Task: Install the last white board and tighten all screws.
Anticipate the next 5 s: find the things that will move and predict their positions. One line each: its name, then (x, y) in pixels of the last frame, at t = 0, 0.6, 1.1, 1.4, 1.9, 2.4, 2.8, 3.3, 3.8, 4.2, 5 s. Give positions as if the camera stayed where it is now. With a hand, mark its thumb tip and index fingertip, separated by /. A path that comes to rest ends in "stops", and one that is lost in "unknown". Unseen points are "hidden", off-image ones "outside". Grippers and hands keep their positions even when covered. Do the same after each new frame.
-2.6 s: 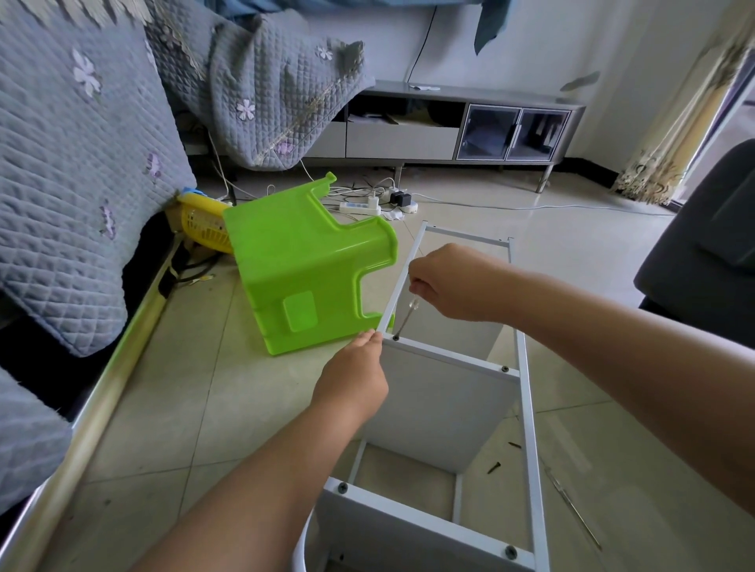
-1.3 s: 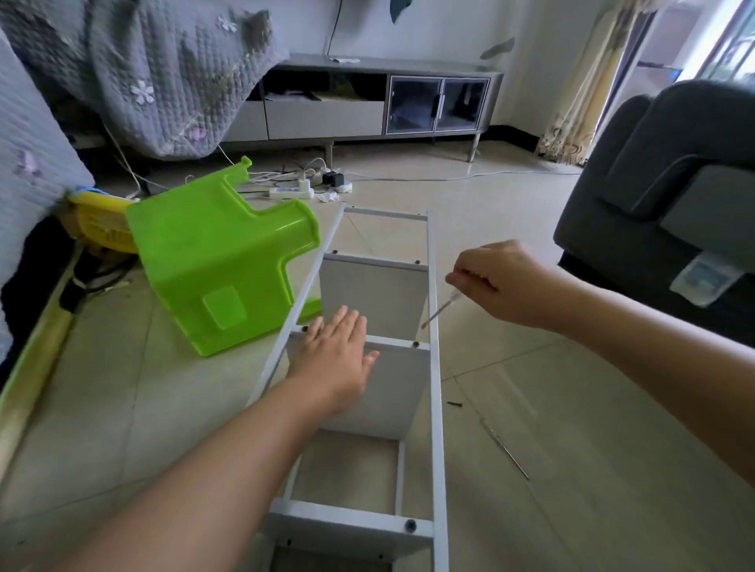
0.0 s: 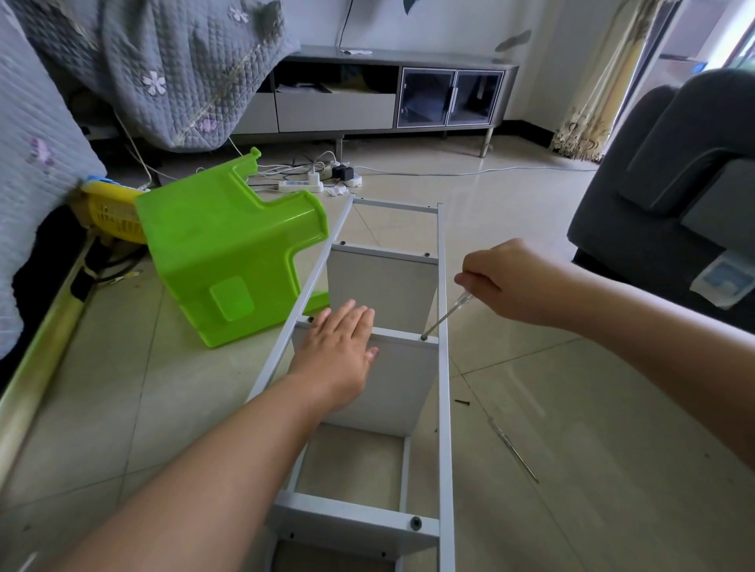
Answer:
clear-handled screwdriver: (455, 307) (445, 304) (438, 300) (442, 305) (459, 234) (445, 229) (450, 229) (443, 230) (444, 230) (441, 230) (435, 228)
left hand: (372, 336)/(370, 294) (371, 334)/(370, 293) (371, 335)/(371, 293) (371, 336)/(371, 295) (337, 295)/(317, 266) stops
right hand: (451, 266)/(482, 289) (438, 267)/(457, 269) (431, 256)/(450, 275) (435, 283)/(468, 296) (469, 213)/(472, 225) (457, 208)/(446, 210) (463, 208)/(451, 212) (454, 208)/(441, 210) (454, 208)/(441, 209) (447, 213)/(436, 214) (432, 196)/(438, 204)

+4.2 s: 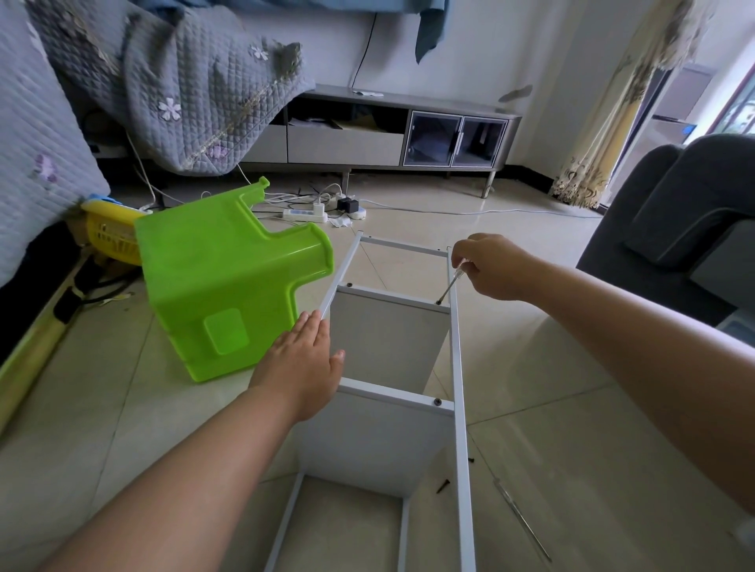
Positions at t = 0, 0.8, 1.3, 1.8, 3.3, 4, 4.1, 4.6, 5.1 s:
white metal shelf rack: (377, 419) (377, 419) (377, 419) (377, 419) (377, 419) (377, 419) (377, 419) (366, 456) (442, 454)
clear-handled screwdriver: (457, 277) (449, 275) (378, 259) (356, 260) (520, 354) outside outside stops
left hand: (338, 342)/(323, 305) (338, 343)/(323, 304) (340, 343)/(323, 305) (339, 344)/(321, 305) (340, 338)/(319, 347) (435, 423)/(419, 370) (408, 423)/(392, 366) (242, 489)/(265, 463) (389, 474)/(416, 491)
right hand: (465, 261)/(452, 260) (450, 242)/(456, 251) (384, 232)/(389, 237) (369, 241)/(370, 245) (536, 365)/(528, 346) outside outside outside outside

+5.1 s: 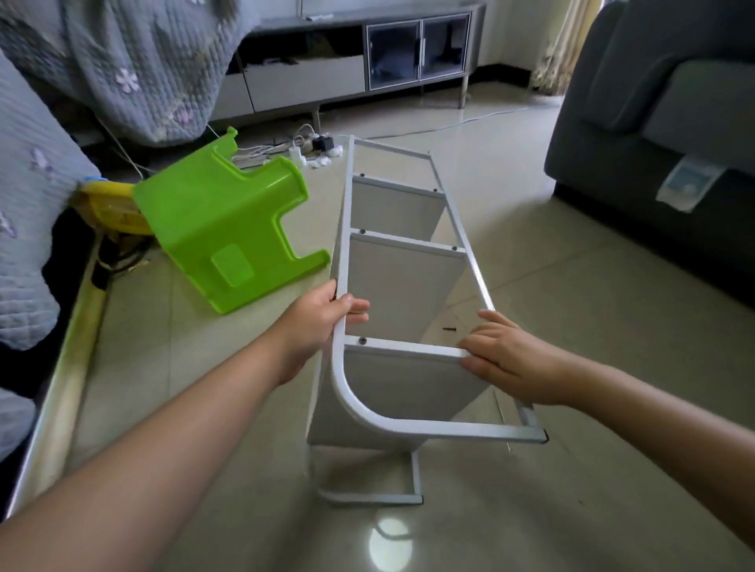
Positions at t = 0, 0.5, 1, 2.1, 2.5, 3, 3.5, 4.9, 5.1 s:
white metal shelf rack: (399, 295) (437, 296) (481, 319) (348, 303) (329, 306) (346, 276) (363, 288) (351, 274) (352, 273)
white shelf board: (395, 392) (455, 392) (505, 407) (317, 397) (304, 423) (302, 428) (304, 424) (306, 384) (305, 374)
left hand: (347, 296)/(364, 298) (383, 285)/(382, 298) (394, 362)/(399, 376) (259, 273)/(260, 302) (313, 296)/(302, 300) (371, 294)/(363, 291) (396, 304)/(384, 302) (263, 357)/(263, 336) (254, 341)/(277, 292)
right hand: (447, 358)/(457, 359) (486, 264)/(473, 289) (590, 326)/(592, 334) (436, 382)/(430, 406) (397, 419)/(401, 440) (402, 427)/(397, 436) (448, 387)/(433, 386) (320, 345)/(338, 341) (322, 341)/(339, 342)

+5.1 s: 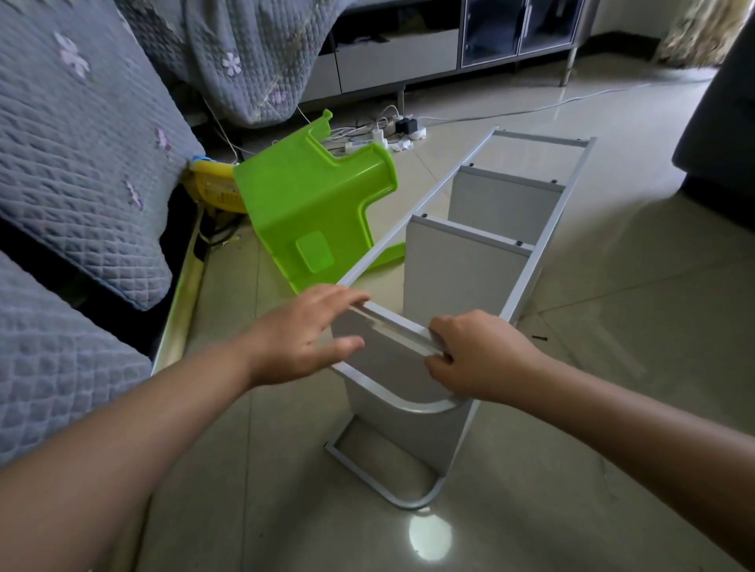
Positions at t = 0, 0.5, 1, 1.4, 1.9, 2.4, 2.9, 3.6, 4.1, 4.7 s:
white metal shelf rack: (454, 274) (442, 284) (452, 299) (452, 299) (452, 299) (452, 299) (452, 299) (446, 296) (443, 297) (439, 293)
white shelf board: (401, 380) (392, 385) (396, 395) (420, 402) (420, 402) (420, 402) (411, 398) (402, 404) (400, 408) (390, 410)
black screw: (520, 359) (520, 359) (520, 359) (520, 359) (519, 355) (554, 312) (494, 304) (476, 325) (446, 379) (443, 381)
left hand: (363, 344)/(378, 289) (363, 313)/(367, 308) (370, 360)/(385, 319) (511, 247)/(501, 221) (535, 258)/(511, 240) (521, 262)/(502, 251) (434, 364)/(446, 336) (414, 367)/(423, 352) (405, 367)/(411, 357) (404, 366)/(410, 354)
right hand: (423, 347)/(443, 353) (416, 359)/(448, 369) (526, 291)/(526, 296) (560, 352)/(553, 354) (527, 361)/(519, 358) (560, 314)/(551, 316) (500, 301)/(493, 303) (488, 321)/(480, 331) (452, 376)/(448, 387) (430, 376)/(432, 382)

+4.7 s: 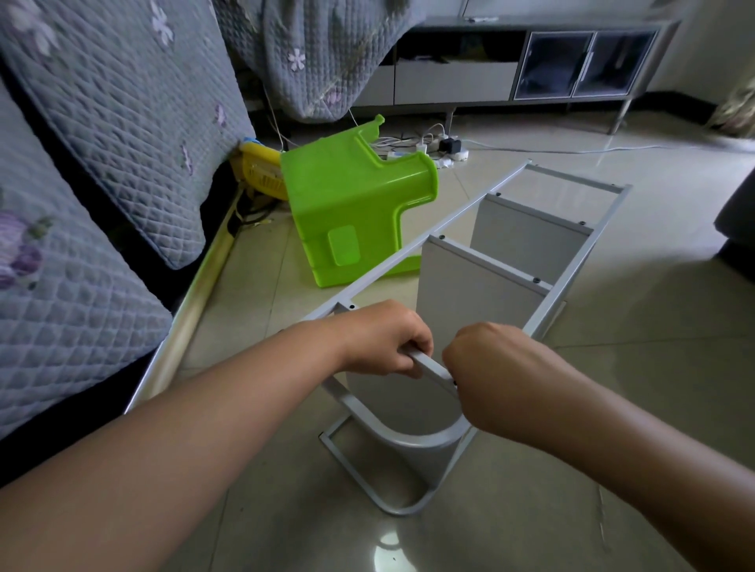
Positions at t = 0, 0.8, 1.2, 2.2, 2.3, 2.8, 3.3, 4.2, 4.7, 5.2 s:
white metal shelf rack: (466, 301) (467, 299) (465, 302) (459, 297) (458, 297) (458, 304) (459, 304) (463, 304) (464, 305) (462, 316)
white shelf board: (401, 403) (401, 402) (400, 395) (400, 401) (396, 401) (392, 406) (395, 404) (400, 417) (402, 418) (403, 422)
black screw: (464, 378) (460, 379) (450, 375) (448, 389) (447, 390) hidden hidden (450, 398) stops
left hand: (423, 362)/(430, 352) (422, 361)/(429, 348) (400, 355)/(408, 347) (399, 347)/(405, 344) (399, 346)/(405, 341) (387, 358)/(390, 345) (385, 359)/(392, 350) (414, 375)/(422, 363) (415, 381)/(426, 368) (419, 389)/(427, 373)
right hand: (451, 373)/(451, 380) (417, 392)/(432, 375) (430, 364)/(432, 376) (448, 372)/(469, 379) (446, 374)/(467, 380) (430, 381)/(461, 388) (424, 381)/(449, 400) (454, 386)/(436, 399) (439, 394)/(438, 392) (479, 379)/(494, 393)

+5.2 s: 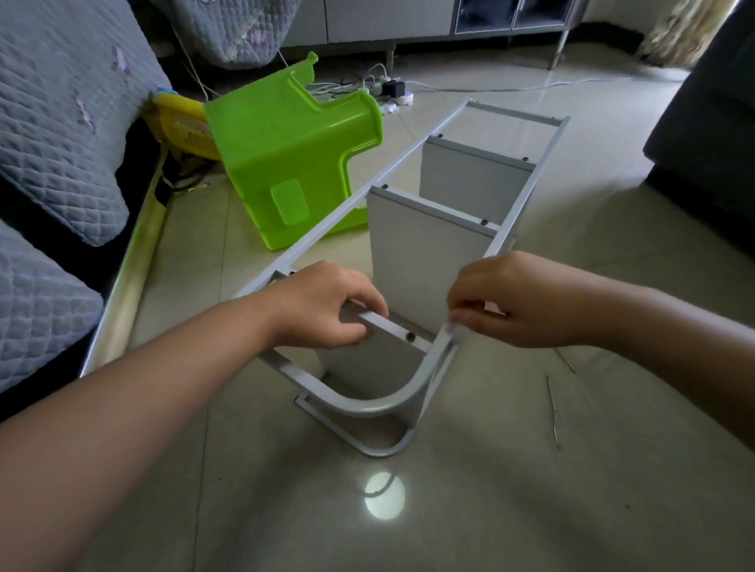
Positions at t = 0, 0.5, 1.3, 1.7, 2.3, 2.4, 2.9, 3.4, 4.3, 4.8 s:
clear-handled screwdriver: (553, 413) (556, 405) (588, 257) (494, 306) (459, 316) (462, 311) (434, 313) (432, 307) (445, 307) (476, 320)
left hand: (380, 330)/(388, 315) (500, 327)/(504, 262) (407, 276)/(385, 293) (395, 277)/(366, 290) (393, 272)/(365, 299) (393, 273)/(365, 293) (355, 260)/(322, 210) (330, 255)/(299, 217) stops
right hand: (437, 311)/(453, 323) (557, 437)/(552, 414) (561, 247)/(546, 248) (491, 234)/(476, 254) (465, 239)/(457, 259) (468, 229)/(460, 252) (409, 247)/(424, 267) (410, 250)/(408, 255) (399, 236)/(430, 257) (399, 252)/(483, 266)

